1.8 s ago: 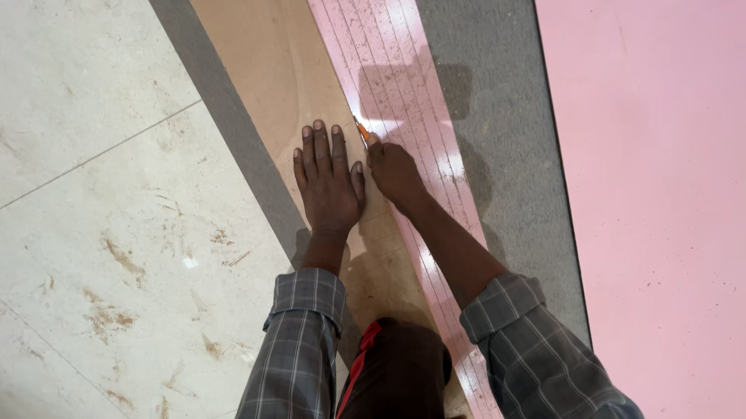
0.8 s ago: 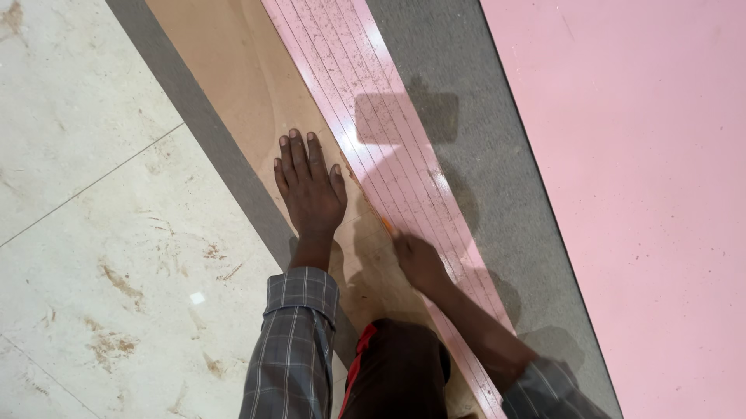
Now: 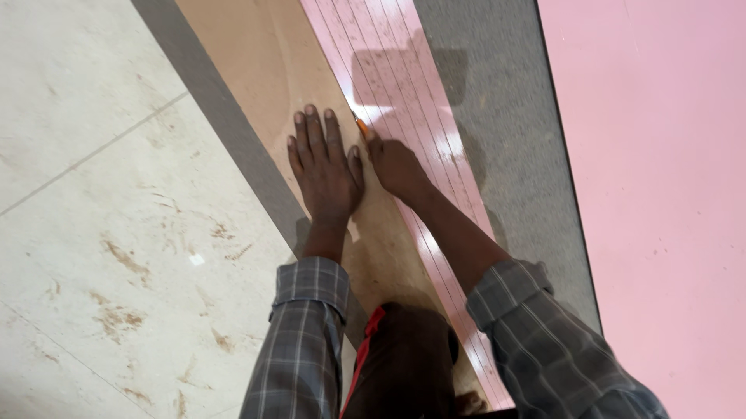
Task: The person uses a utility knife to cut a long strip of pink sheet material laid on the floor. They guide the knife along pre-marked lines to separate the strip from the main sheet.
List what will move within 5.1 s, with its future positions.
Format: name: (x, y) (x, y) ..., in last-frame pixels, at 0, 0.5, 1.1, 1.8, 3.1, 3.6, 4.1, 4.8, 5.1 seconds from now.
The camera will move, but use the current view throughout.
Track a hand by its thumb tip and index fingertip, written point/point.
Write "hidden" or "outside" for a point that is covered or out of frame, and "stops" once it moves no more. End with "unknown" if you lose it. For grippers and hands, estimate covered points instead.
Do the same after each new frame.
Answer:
orange utility knife: (362, 127) (424, 257) (409, 192) (379, 159) (372, 145) (407, 221) (449, 299) (471, 271) (508, 329)
left hand: (351, 145)/(325, 110) (352, 140)/(327, 106) (372, 175)/(340, 145) (372, 170)/(340, 139) (372, 172)/(340, 142) (371, 170)/(340, 140) stops
right hand: (372, 130)/(375, 161) (433, 268)/(434, 284) (421, 207)/(414, 222) (389, 168)/(390, 184) (381, 149)/(377, 170) (418, 234)/(420, 243) (459, 306)/(458, 317) (462, 276)/(470, 279) (493, 340)/(510, 344)

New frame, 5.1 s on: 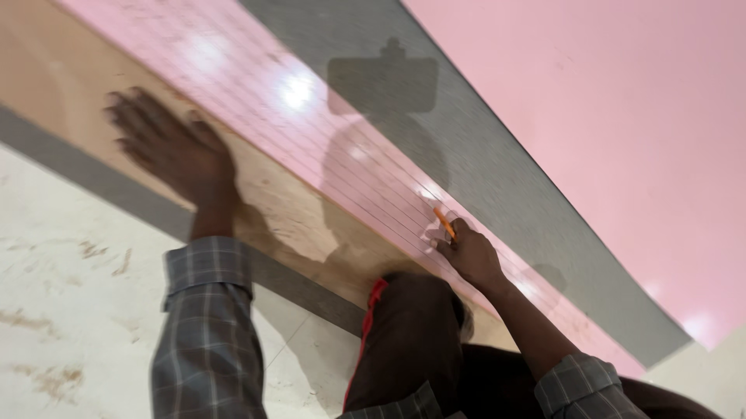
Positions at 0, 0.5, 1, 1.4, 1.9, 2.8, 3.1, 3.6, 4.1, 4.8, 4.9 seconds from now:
orange utility knife: (444, 222) (489, 295) (487, 299) (489, 278) (470, 238) (354, 213) (352, 212) (369, 221) (429, 255) (360, 214) (383, 231)
left hand: (188, 113)/(134, 93) (326, 223)/(284, 202) (350, 231)/(318, 216) (348, 227)/(315, 211) (345, 234)/(313, 218) stops
right hand: (432, 240)/(454, 237) (479, 303)/(482, 310) (479, 306)/(478, 314) (486, 289)/(477, 296) (481, 253)/(474, 254) (363, 216)/(372, 235) (359, 213)/(370, 231) (378, 224)/(389, 233) (439, 260)/(447, 272) (368, 217)/(380, 228) (394, 238)/(402, 244)

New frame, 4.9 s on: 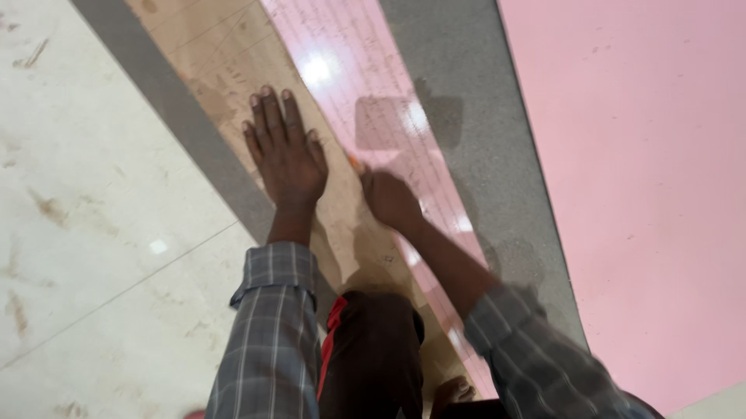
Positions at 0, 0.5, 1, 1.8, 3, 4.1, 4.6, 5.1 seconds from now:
orange utility knife: (354, 163) (398, 229) (300, 63) (418, 276) (511, 354) (488, 321) (497, 301) (490, 364)
left hand: (309, 129)/(284, 92) (308, 130)/(283, 91) (310, 131)/(284, 94) (310, 126)/(286, 90) (353, 174)/(320, 144) (412, 270)/(390, 243) (401, 261)/(381, 238) (391, 264)/(371, 239)
right hand: (363, 172)/(369, 189) (407, 238)/(407, 255) (310, 65)/(316, 107) (424, 280)/(426, 296) (508, 365)/(493, 377) (494, 332)/(471, 336) (502, 313)/(483, 319) (486, 377)/(494, 374)

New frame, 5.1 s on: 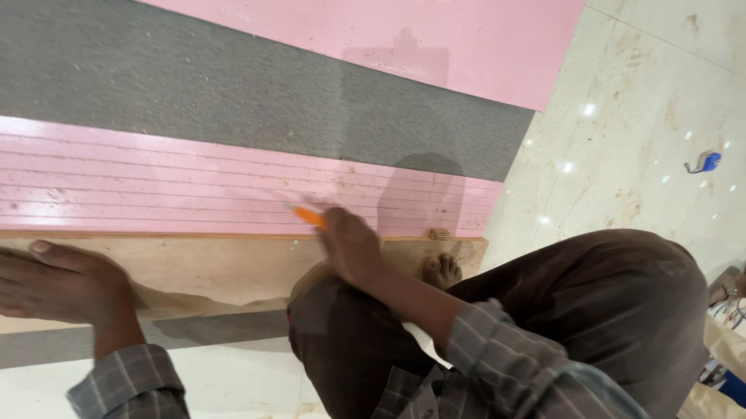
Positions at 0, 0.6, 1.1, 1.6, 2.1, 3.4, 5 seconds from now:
orange utility knife: (309, 216) (440, 213) (497, 165) (494, 224) (393, 230) (396, 229) (465, 223)
left hand: (37, 252)/outside (45, 254)/(37, 252) (43, 253)/outside (44, 253)/(38, 251) (38, 259)/(56, 261) (45, 251)/(56, 260) (65, 247)/(48, 252)
right hand: (317, 232)/(326, 220) (448, 229)/(449, 220) (486, 184)/(486, 182) (479, 231)/(485, 235) (399, 241)/(407, 230) (401, 241)/(402, 227) (463, 234)/(472, 228)

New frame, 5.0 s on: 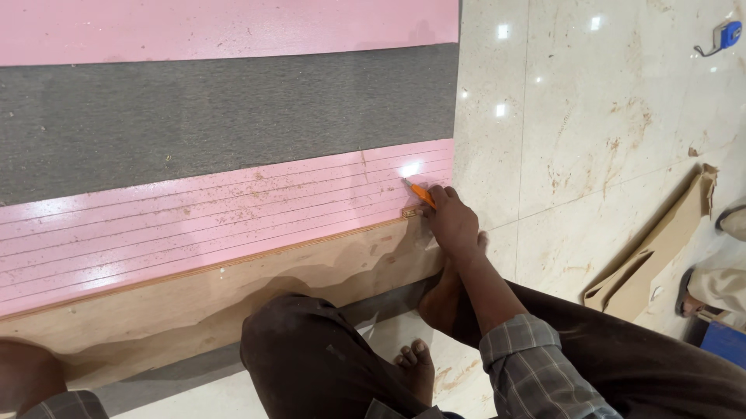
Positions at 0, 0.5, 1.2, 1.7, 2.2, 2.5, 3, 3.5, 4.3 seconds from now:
orange utility knife: (422, 194) (456, 234) (431, 287) (433, 289) (427, 289) (427, 288) (428, 287) (464, 204) (444, 205)
long wooden plank: (157, 322) (157, 322) (151, 323) (147, 317) (147, 326) stops
right hand: (422, 208)/(432, 197) (441, 237)/(452, 229) (422, 283)/(420, 274) (421, 284)/(416, 276) (416, 287)/(416, 278) (416, 286)/(416, 275) (414, 283)/(416, 273) (460, 222)/(459, 207) (459, 216)/(449, 198)

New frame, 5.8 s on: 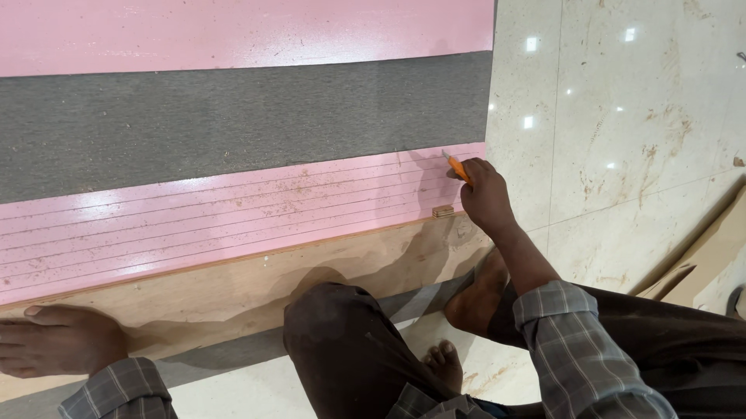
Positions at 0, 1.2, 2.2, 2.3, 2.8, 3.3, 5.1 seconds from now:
orange utility knife: (458, 169) (457, 178) (443, 199) (443, 196) (435, 197) (434, 198) (462, 192)
left hand: (31, 317)/outside (41, 321)/(52, 321) (39, 316)/(53, 318) (38, 316)/(52, 320) (36, 327)/(62, 328) (41, 316)/(53, 322) (178, 251)/(125, 241)
right hand: (471, 188)/(456, 177) (467, 192)/(453, 188) (459, 205)/(446, 197) (459, 208)/(446, 202) (458, 198)/(442, 195) (456, 199)/(442, 192) (467, 199)/(462, 190)

